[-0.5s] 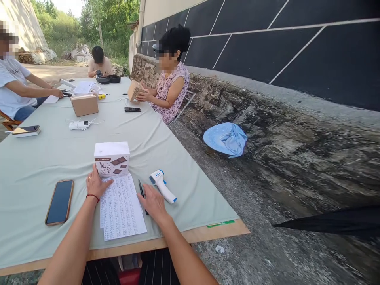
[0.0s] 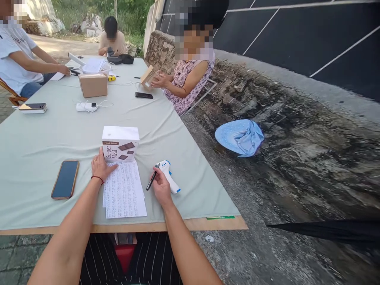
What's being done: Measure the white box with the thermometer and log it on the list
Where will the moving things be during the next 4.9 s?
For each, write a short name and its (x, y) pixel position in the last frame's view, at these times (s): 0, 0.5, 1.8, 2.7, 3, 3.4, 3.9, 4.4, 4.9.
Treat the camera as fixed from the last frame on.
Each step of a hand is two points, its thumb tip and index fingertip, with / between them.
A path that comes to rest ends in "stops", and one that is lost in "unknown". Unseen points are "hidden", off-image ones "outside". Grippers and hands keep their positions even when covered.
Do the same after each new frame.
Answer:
black pen: (152, 180) (159, 186) (155, 185) (157, 185) (156, 185) (156, 185) (157, 186) (151, 187) (146, 188)
left hand: (116, 166)/(102, 148) (118, 166)/(105, 148) (118, 166)/(105, 148) (118, 166)/(105, 148) (118, 166)/(105, 148) (118, 166)/(105, 148) (118, 166)/(106, 149) (116, 162)/(108, 147) (112, 152)/(111, 149)
right hand: (151, 178)/(151, 170) (144, 183)/(143, 181) (142, 183)/(141, 183) stops

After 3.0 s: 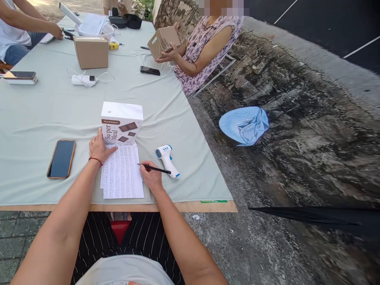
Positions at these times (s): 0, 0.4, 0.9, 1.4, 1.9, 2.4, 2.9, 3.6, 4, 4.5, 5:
white and blue infrared thermometer: (167, 160) (167, 160) (167, 160) (167, 160) (167, 160) (147, 144) (129, 140) (130, 142) (158, 153) (171, 161) (159, 154)
black pen: (154, 168) (155, 168) (155, 168) (149, 169) (144, 170) stops
left hand: (116, 148)/(102, 128) (116, 148)/(102, 129) (116, 148)/(103, 129) (114, 144)/(105, 128) (109, 133)/(109, 130) (107, 133)/(109, 132) (108, 133)/(109, 132) (108, 134)/(108, 131) (108, 135)/(108, 131) (111, 138)/(108, 132) (108, 138)/(105, 128)

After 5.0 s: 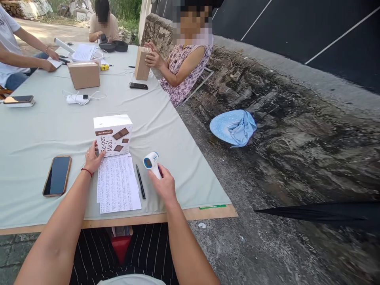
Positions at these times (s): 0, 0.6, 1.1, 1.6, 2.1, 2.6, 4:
white and blue infrared thermometer: (153, 164) (159, 171) stops
black pen: (140, 181) (141, 183) (145, 185) (157, 185) (149, 181) stops
left hand: (104, 152)/(100, 143) (113, 160)/(100, 143) stops
right hand: (149, 171)/(153, 166) (139, 174)/(141, 169) (148, 176)/(144, 169) (147, 175)/(139, 176) (137, 178)/(135, 178) stops

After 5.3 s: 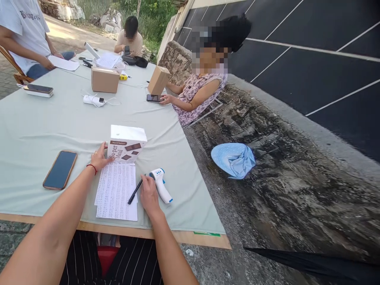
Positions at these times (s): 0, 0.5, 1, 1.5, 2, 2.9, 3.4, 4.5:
white and blue infrared thermometer: (161, 184) (157, 179) (137, 161) (128, 164) (128, 165) (150, 176) (172, 181) (157, 176)
right hand: (146, 186)/(139, 175) (154, 184)/(160, 180) (135, 164)/(131, 168) (126, 166)/(124, 168) (125, 167)/(124, 170) (144, 182)/(143, 180) (165, 183)/(162, 185) (153, 182)/(158, 177)

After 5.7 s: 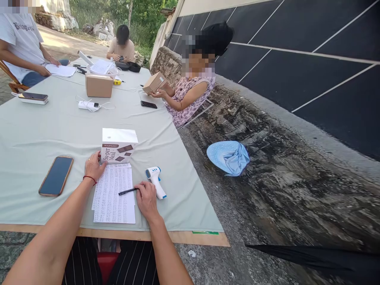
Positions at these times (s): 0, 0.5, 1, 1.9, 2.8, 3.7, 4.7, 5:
black pen: (130, 190) (135, 185) (149, 183) (150, 196) (147, 192) stops
right hand: (140, 189)/(134, 187) (142, 188)/(140, 186) (146, 186)/(144, 191) (136, 192)/(136, 194) stops

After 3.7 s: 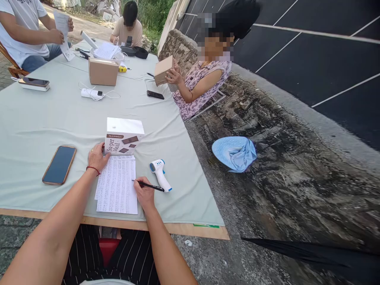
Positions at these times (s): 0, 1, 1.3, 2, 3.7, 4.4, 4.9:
white and blue infrared thermometer: (160, 174) (160, 174) (160, 174) (160, 174) (157, 167) (142, 162) (129, 158)
black pen: (148, 185) (149, 185) (149, 185) (150, 185) (143, 192) stops
right hand: (136, 182)/(135, 184) (137, 182)/(136, 184) (138, 182)/(137, 184) (138, 182)/(138, 185) (152, 178)/(147, 168) unknown

